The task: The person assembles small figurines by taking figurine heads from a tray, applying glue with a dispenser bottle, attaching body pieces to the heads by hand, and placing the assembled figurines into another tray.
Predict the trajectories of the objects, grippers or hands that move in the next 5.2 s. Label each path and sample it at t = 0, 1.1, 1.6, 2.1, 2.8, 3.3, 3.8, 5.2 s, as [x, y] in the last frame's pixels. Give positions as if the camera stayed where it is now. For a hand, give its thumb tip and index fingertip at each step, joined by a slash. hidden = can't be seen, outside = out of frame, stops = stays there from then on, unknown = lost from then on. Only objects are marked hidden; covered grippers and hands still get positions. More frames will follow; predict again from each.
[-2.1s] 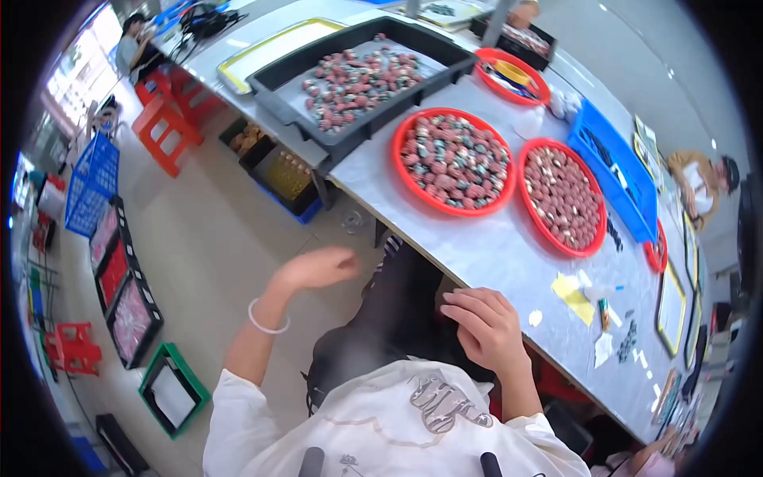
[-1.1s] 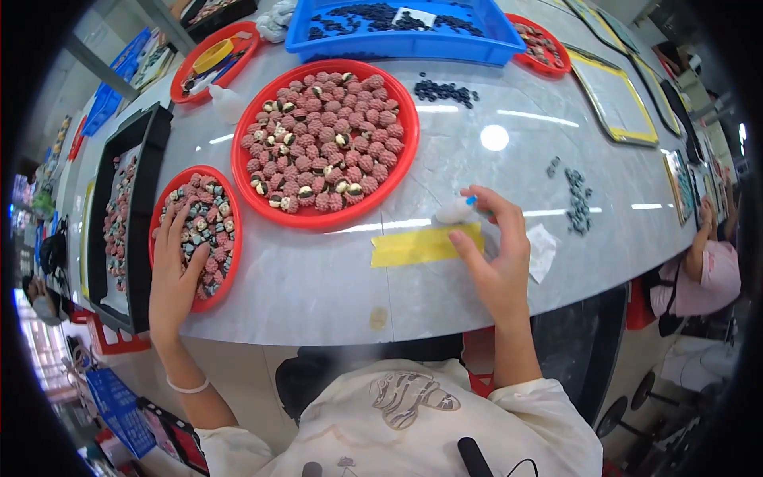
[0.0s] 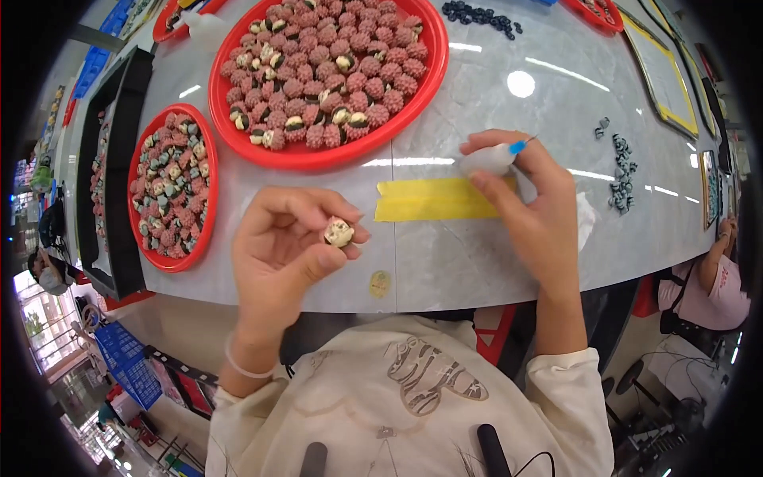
glue bottle with blue needle tip: [489, 160] [492, 234] [504, 294] [533, 159] [476, 157] stops
figurine head with pink cap: [339, 233] [347, 251] [352, 254] [357, 256] [354, 258] [355, 263] hidden [371, 263]
pile of blue-grey figurine bodies: [621, 174] [621, 174] [621, 174] hidden hidden [620, 183] [602, 186] [498, 201]
left hand: [343, 261]/[325, 214] [340, 270]/[350, 228] [347, 268]/[352, 233] [349, 267]/[350, 234] [348, 267]/[343, 242] [348, 270]/[342, 243] unknown
right hand: [487, 177]/[489, 139] [489, 243]/[507, 183] [508, 322]/[548, 240] [524, 177]/[548, 140] [614, 161]/[603, 130] [636, 179]/[634, 152] [605, 194]/[602, 163] [404, 292]/[427, 263]

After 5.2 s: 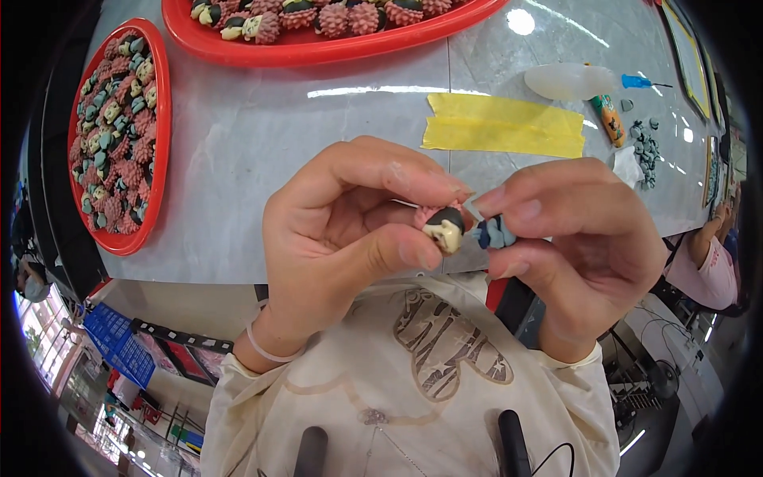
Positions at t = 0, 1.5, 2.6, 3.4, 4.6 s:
glue bottle with blue needle tip: [572, 82] [572, 82] [655, 152] [628, 207] [534, 109]
figurine head with pink cap: hidden hidden [403, 182] [455, 217] [444, 217]
left hand: [435, 257]/[410, 179] outside [420, 227]/[392, 115] [470, 275]/[445, 176] [452, 242]/[418, 183]
right hand: [485, 267]/[528, 224] [659, 177]/[656, 143] [659, 181]/[633, 106] [681, 250]/[642, 150] [628, 138]/[639, 112]

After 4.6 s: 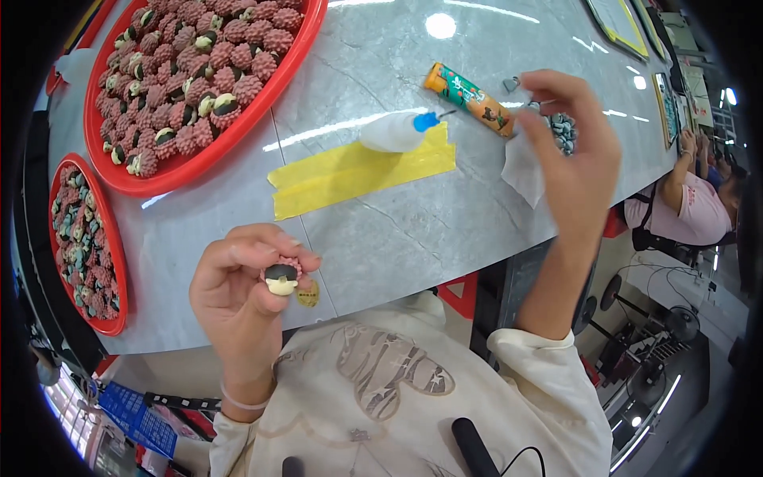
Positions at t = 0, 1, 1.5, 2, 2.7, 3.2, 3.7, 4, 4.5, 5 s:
glue bottle with blue needle tip: [395, 132] [395, 132] [395, 132] [395, 132] [395, 132] [395, 132] [411, 133] [477, 177] [476, 235] [478, 296]
figurine head with pink cap: [281, 277] [286, 291] [282, 295] [308, 287] [212, 306] hidden hidden hidden hidden hidden
blue-grey figurine body: hidden [375, 266] [336, 288] [330, 284] [208, 324] hidden hidden hidden hidden hidden
left hand: [277, 298]/[265, 252] [268, 313]/[278, 242] [257, 322]/[280, 252] [308, 321]/[299, 264] [218, 369]/[208, 273] [128, 173]/[118, 140] [152, 249]/[133, 230] [302, 306]/[273, 263] [286, 320]/[289, 254] [298, 327]/[290, 267]
right hand: [516, 119]/[518, 84] [395, 289]/[382, 225] [360, 289]/[342, 288] [358, 283]/[347, 289] [406, 278]/[418, 187] [523, 188]/[518, 151] [403, 157]/[404, 102] [473, 212]/[472, 128] [498, 292]/[491, 170] [528, 276]/[511, 158]

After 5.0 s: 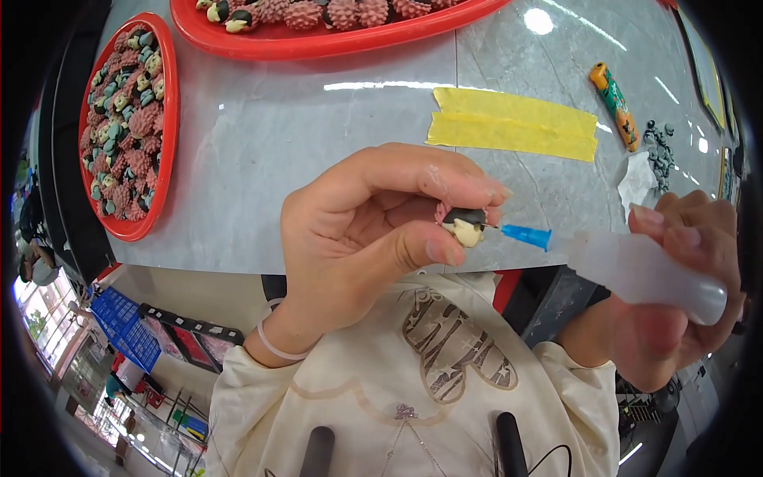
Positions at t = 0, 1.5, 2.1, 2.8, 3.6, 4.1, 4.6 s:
glue bottle with blue needle tip: [641, 273] [587, 112] stops
figurine head with pink cap: [464, 223] [465, 220] [469, 233] [475, 235] [486, 230] [488, 230] [468, 219]
blue-grey figurine body: hidden [670, 219] [564, 224] [507, 239] [512, 236] [511, 231] [592, 211]
left hand: [476, 267]/[459, 189] [463, 255]/[451, 176] [466, 262]/[449, 174] [468, 283]/[453, 190] [484, 259]/[470, 191] [487, 251]/[475, 191] [466, 235]/[453, 180]
right hand: [690, 262]/[674, 167] [683, 200]/[647, 182] [583, 247]/[577, 187] [513, 256]/[551, 240] [513, 245]/[543, 222] [517, 251]/[545, 233] [615, 226]/[614, 216]

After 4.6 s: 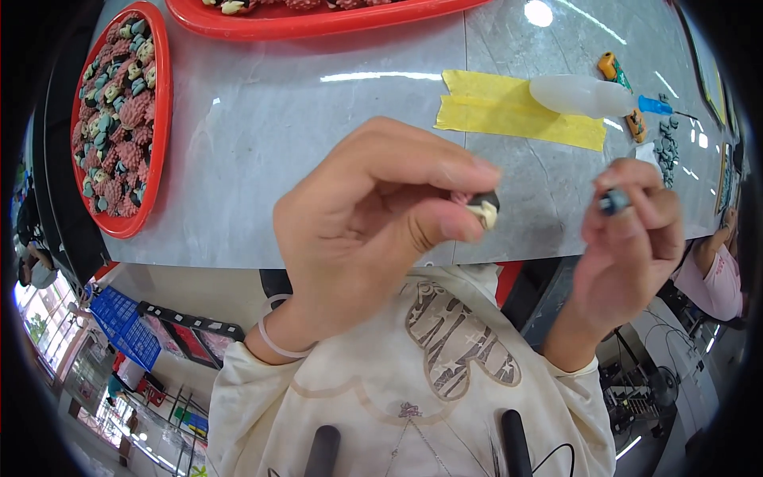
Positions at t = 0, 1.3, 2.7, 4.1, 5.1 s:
glue bottle with blue needle tip: [581, 97] [672, 207] [581, 50] stops
figurine head with pink cap: [480, 209] [471, 187] [478, 197] [487, 210] hidden
blue-grey figurine body: [613, 202] [554, 144] [554, 144] [510, 216] hidden
left hand: [480, 225]/[463, 168] [465, 202]/[455, 130] [481, 211]/[461, 145] [492, 263]/[469, 166] unknown
right hand: [627, 218]/[626, 207] [705, 303]/[691, 169] [606, 157]/[632, 130] [497, 230]/[535, 222] [667, 193]/[666, 165]

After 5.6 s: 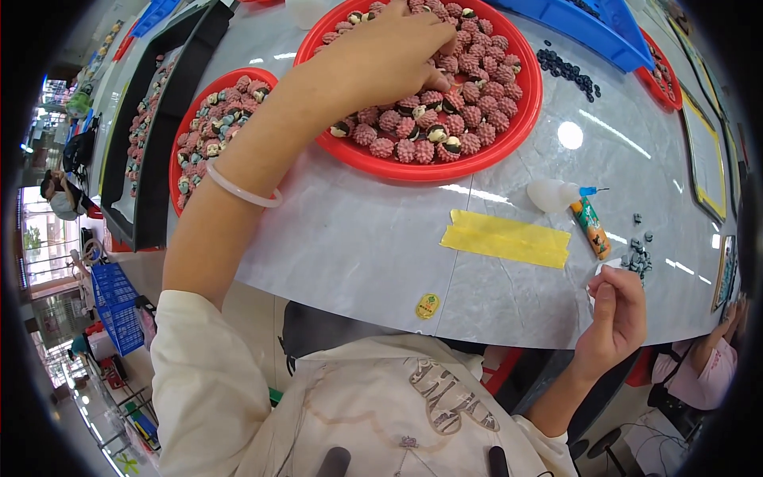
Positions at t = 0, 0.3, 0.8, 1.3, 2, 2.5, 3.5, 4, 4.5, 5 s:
glue bottle with blue needle tip: [553, 194] [553, 194] [596, 240] [592, 296] [576, 293] [565, 338] [551, 212] stops
figurine head with pink cap: hidden hidden [453, 278] [458, 279] [464, 285] [463, 290] [464, 292] [468, 295] [471, 296] [474, 300]
blue-grey figurine body: hidden hidden hidden hidden hidden hidden hidden [579, 296] [510, 304] [499, 309]
left hand: [441, 70]/[450, 44] [445, 71]/[450, 54] [454, 293]/[456, 252] [450, 288]/[467, 253] [469, 300]/[465, 256] [467, 308]/[464, 270] [463, 310]/[461, 274] [466, 307]/[467, 269] [468, 307]/[468, 265] [469, 319]/[472, 277]
right hand: [607, 286]/[607, 272] [614, 271]/[619, 256] [605, 242]/[600, 207] [625, 314]/[606, 266] [618, 318]/[600, 257] [617, 327]/[610, 266] [626, 265]/[632, 248] [598, 297]/[581, 275] [515, 320]/[535, 282] [499, 313]/[512, 302]

